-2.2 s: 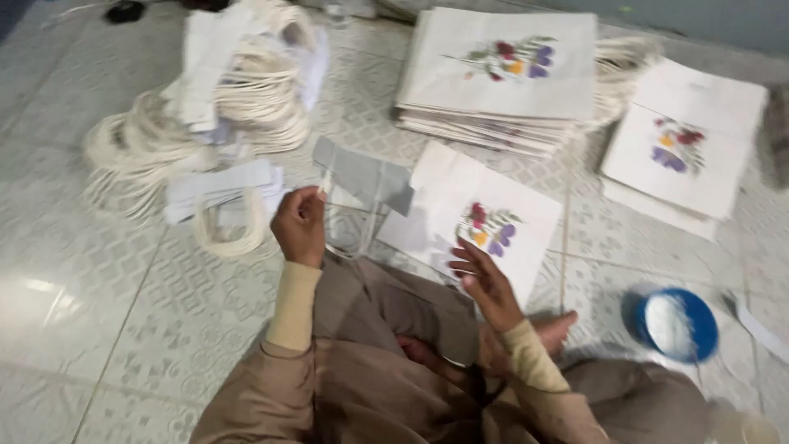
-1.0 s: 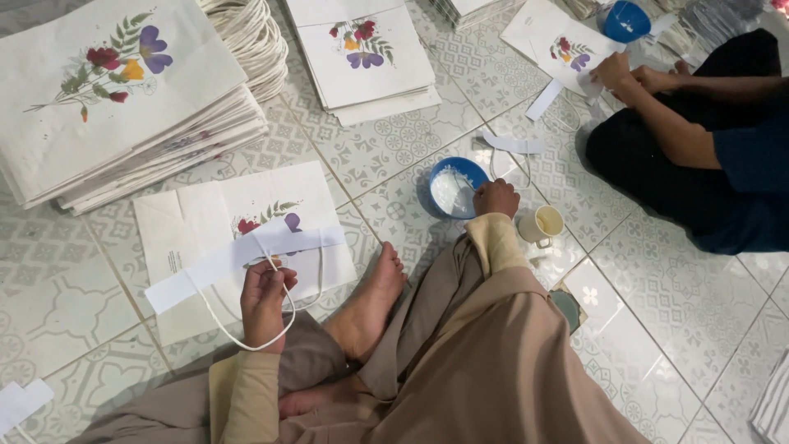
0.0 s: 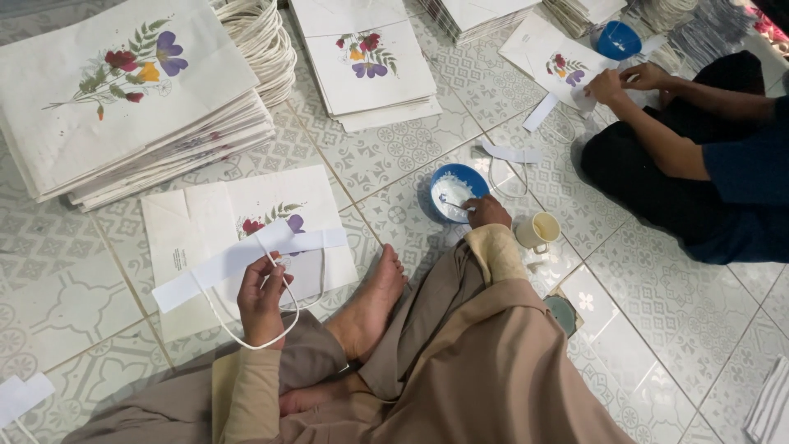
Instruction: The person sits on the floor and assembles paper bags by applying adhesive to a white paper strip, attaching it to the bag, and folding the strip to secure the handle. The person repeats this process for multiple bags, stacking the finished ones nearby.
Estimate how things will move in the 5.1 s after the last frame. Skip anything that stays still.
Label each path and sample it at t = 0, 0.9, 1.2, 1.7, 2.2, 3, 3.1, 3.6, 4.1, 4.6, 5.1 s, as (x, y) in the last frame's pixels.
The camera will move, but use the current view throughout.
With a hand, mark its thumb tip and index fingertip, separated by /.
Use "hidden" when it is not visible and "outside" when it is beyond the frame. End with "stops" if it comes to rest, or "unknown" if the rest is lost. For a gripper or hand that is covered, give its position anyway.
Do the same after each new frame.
white paper strip with cord handle: (228, 277) (229, 276) (231, 274) (247, 293) (256, 294) (260, 291) (256, 292) (235, 288) (235, 287) (240, 286) (258, 281)
thin glue applicator: (456, 205) (455, 197) (483, 204) (308, 266) (295, 261) (279, 286) (288, 278) (471, 202) (468, 203) (453, 194) (239, 295)
left hand: (279, 268)/(273, 255) (283, 270)/(273, 256) (287, 269)/(277, 253) (294, 277)/(291, 270) (287, 279)/(286, 276) (298, 277)/(294, 275) (297, 279)/(295, 275) (290, 268)/(281, 266) (292, 268)/(284, 265) (291, 272)/(284, 269) (294, 283)/(285, 273)
right hand: (472, 211)/(465, 209) (471, 208)/(464, 204) (478, 201)/(474, 193) (336, 281)/(325, 271) (327, 277)/(310, 269) (307, 298)/(288, 299) (319, 289)/(300, 286) (485, 207)/(478, 205) (482, 206)/(475, 206) (462, 210)/(458, 201) (276, 305)/(253, 303)

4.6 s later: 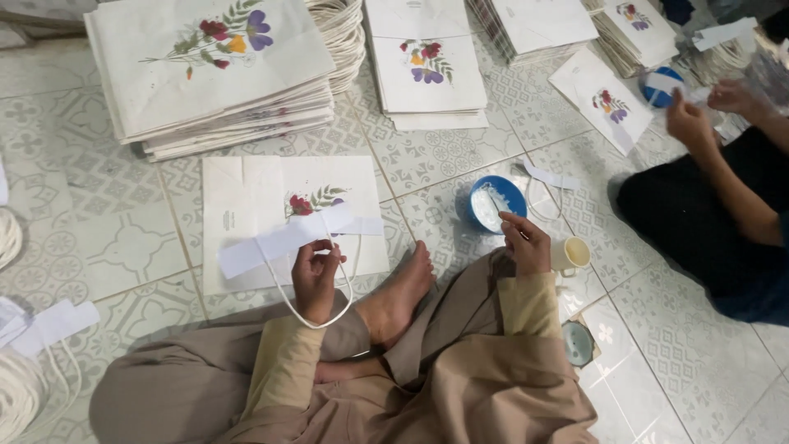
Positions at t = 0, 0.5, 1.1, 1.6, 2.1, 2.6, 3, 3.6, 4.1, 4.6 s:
white paper strip with cord handle: (290, 253) (309, 250) (302, 250) (294, 251) (296, 251) (289, 260) (289, 259) (297, 257) (252, 256) (219, 254)
thin glue applicator: (499, 208) (292, 259) (325, 238) (311, 248) (285, 268) (353, 226) (358, 223) (441, 212) (497, 205) (497, 205)
left hand: (338, 249)/(330, 246) (341, 259)/(334, 248) (333, 248)/(324, 239) (329, 249)/(324, 242) (334, 252)/(331, 246) (334, 253)/(332, 241) (335, 253)/(333, 240) (339, 254)/(338, 242) (299, 242)/(293, 236) (269, 237)/(259, 229)
right hand: (507, 225)/(504, 216) (330, 272)/(312, 265) (362, 257)/(344, 250) (350, 263)/(331, 257) (326, 280)/(309, 276) (386, 249)/(371, 241) (395, 240)/(383, 230) (432, 227)/(422, 217) (444, 210)/(440, 196) (375, 224)/(376, 205)

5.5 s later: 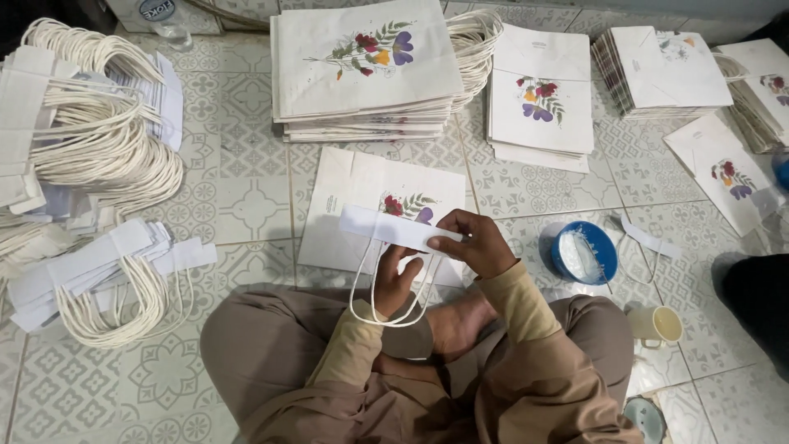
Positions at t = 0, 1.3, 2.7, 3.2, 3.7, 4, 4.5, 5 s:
white paper strip with cord handle: (392, 242) (393, 256) (441, 278) (443, 283) (450, 282) (445, 282) (440, 278) (449, 274)
white paper strip with cord handle: (407, 241) (421, 253) (464, 271) (481, 274) (487, 273) (479, 274) (469, 271) (466, 268)
left hand: (419, 262)/(419, 240) (406, 252)/(398, 239) (396, 253)/(412, 237) (443, 274)/(434, 274) (443, 270)/(442, 270) (433, 267)/(429, 268) (425, 261)/(421, 263) (432, 270)/(430, 265)
right hand: (430, 243)/(439, 235) (451, 266)/(460, 270) (466, 284)/(469, 281) (454, 285)/(466, 287) (454, 287)/(466, 286) (455, 288)/(463, 289) (459, 284)/(470, 285) (476, 279)/(486, 276)

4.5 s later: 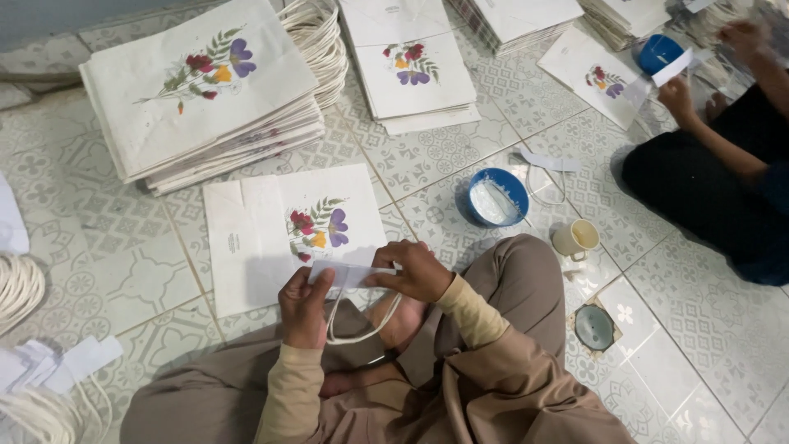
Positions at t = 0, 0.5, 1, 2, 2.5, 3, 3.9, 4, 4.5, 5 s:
white paper strip with cord handle: (350, 284) (358, 275) (304, 260) (254, 240) (263, 239) (278, 237) (384, 162) (388, 160) (396, 159) (370, 212)
white paper strip with cord handle: (355, 280) (364, 271) (312, 258) (395, 193) (413, 167) stops
white paper bag with flower print: (297, 238) (297, 238) (297, 238) (297, 238) (297, 238) (297, 238) (271, 247) (268, 243) (236, 259) (231, 261)
left hand: (330, 273)/(327, 275) (341, 278)/(339, 272) (341, 276)/(341, 275) (256, 284)/(257, 274) (262, 277)/(259, 272) (271, 279)/(273, 272) (360, 257)/(324, 226) (370, 245)/(332, 211) (331, 260)/(307, 241) (304, 268)/(302, 264)
right hand: (369, 283)/(381, 278) (383, 272)/(392, 264) (345, 290)/(349, 277) (431, 221)/(429, 219) (438, 203)/(439, 199) (428, 173)/(445, 159) (413, 209)/(413, 210) (416, 208)/(415, 207) (420, 204)/(422, 204) (407, 233)/(408, 233)

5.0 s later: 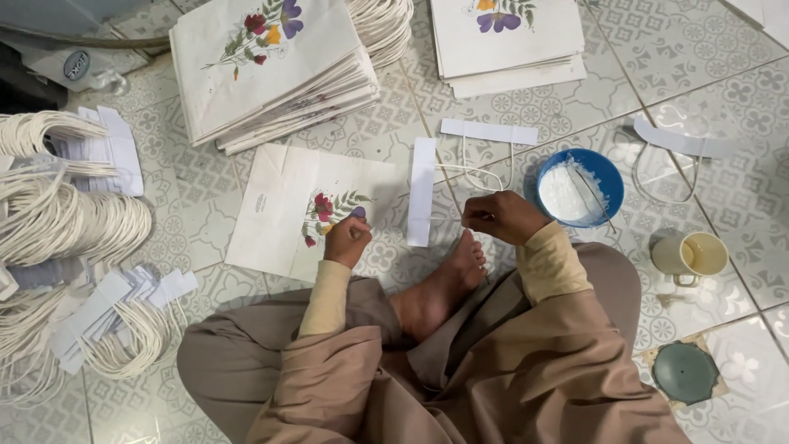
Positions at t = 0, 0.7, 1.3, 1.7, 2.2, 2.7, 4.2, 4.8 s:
white paper strip with cord handle: (428, 192) (427, 207) (418, 224) (416, 222) (407, 203) (404, 213) stops
white paper bag with flower print: (313, 216) (316, 214) (318, 212) (318, 211) (322, 208) (327, 208) stops
left hand: (370, 234)/(369, 230) (366, 228)/(363, 228) (373, 226)/(371, 226) (370, 228)/(369, 228) (372, 227)/(373, 227) (388, 225)/(385, 225) (395, 227)/(393, 226) (396, 227)/(394, 226)
right hand: (467, 222)/(470, 222) (469, 230)/(459, 224) (457, 248)/(453, 244) (456, 244)/(448, 238) (443, 225)/(442, 223) (428, 238)/(429, 235) (427, 235)/(425, 237) (419, 237)/(406, 235)

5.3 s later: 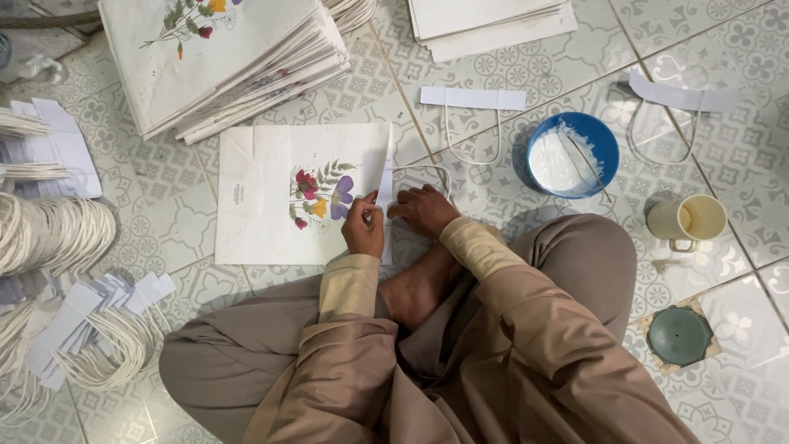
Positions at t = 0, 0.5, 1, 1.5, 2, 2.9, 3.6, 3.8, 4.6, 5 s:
white paper strip with cord handle: (392, 189) (393, 188) (396, 192) (398, 187) (400, 189) (408, 193) (408, 193) (408, 193) (338, 203) (394, 190)
white paper bag with flower print: (304, 194) (305, 194) (304, 194) (302, 192) (302, 192) (302, 192) (298, 199) (298, 207) (136, 268) (283, 234)
left hand: (378, 209)/(377, 208) (378, 208)/(376, 209) (381, 208)/(378, 208) (386, 187)/(385, 175) (391, 188)/(391, 162) (386, 189)/(382, 165) (409, 233)/(386, 202) (412, 236)/(389, 205) (187, 333)/(168, 319) (355, 240)/(324, 216)
right hand: (402, 211)/(392, 215) (399, 208)/(397, 216) (412, 187)/(398, 176) (409, 182)/(395, 171) (410, 182)/(395, 170) (387, 139)/(382, 112) (384, 135)/(385, 119) (378, 134)/(379, 126) (322, 269)/(307, 256) (385, 241)/(379, 221)

